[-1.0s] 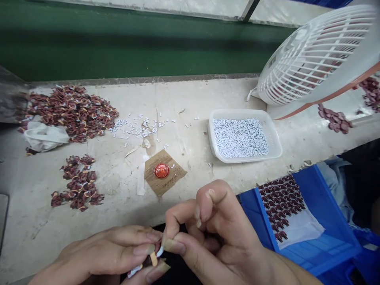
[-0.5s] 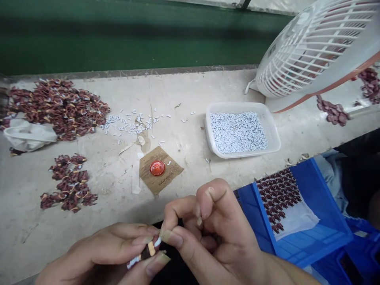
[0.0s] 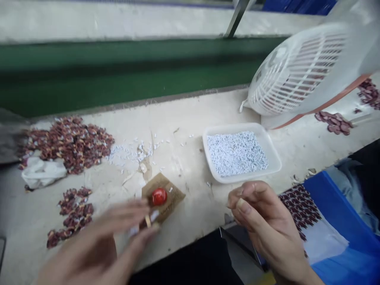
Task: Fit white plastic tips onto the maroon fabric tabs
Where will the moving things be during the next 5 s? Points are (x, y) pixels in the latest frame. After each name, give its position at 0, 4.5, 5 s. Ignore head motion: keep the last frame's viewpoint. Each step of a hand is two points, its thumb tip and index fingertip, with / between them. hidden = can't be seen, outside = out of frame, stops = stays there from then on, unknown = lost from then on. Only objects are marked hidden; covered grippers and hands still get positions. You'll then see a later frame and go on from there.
maroon fabric tab: (146, 222) (224, 80) (224, 80)
white plastic tip: hidden (159, 208) outside
right hand: (236, 198)/(239, 198) (166, 214)/(160, 204) (154, 279)/(170, 255)

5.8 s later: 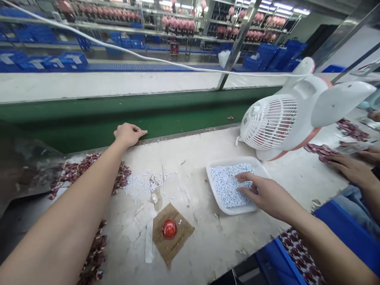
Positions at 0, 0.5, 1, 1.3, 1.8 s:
maroon fabric tab: hidden hidden (104, 283) (115, 280) (131, 261)
left hand: (146, 130)/(140, 127) (88, 271)/(94, 260) outside/(109, 268) outside/(119, 280) (133, 276)/(129, 253)
right hand: (242, 185)/(237, 181) (239, 180)/(244, 177) (241, 215)/(247, 206) (233, 228)/(237, 221) (225, 245)/(232, 236)

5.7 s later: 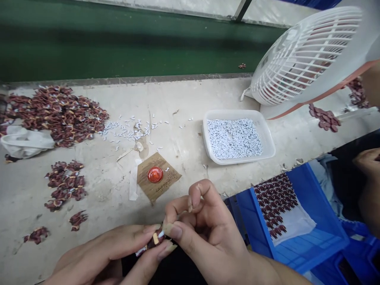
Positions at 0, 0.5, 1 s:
white plastic tip: (161, 234) (166, 237) (147, 143)
right hand: (166, 226)/(193, 213) (170, 226)/(197, 220) (243, 171)/(243, 171)

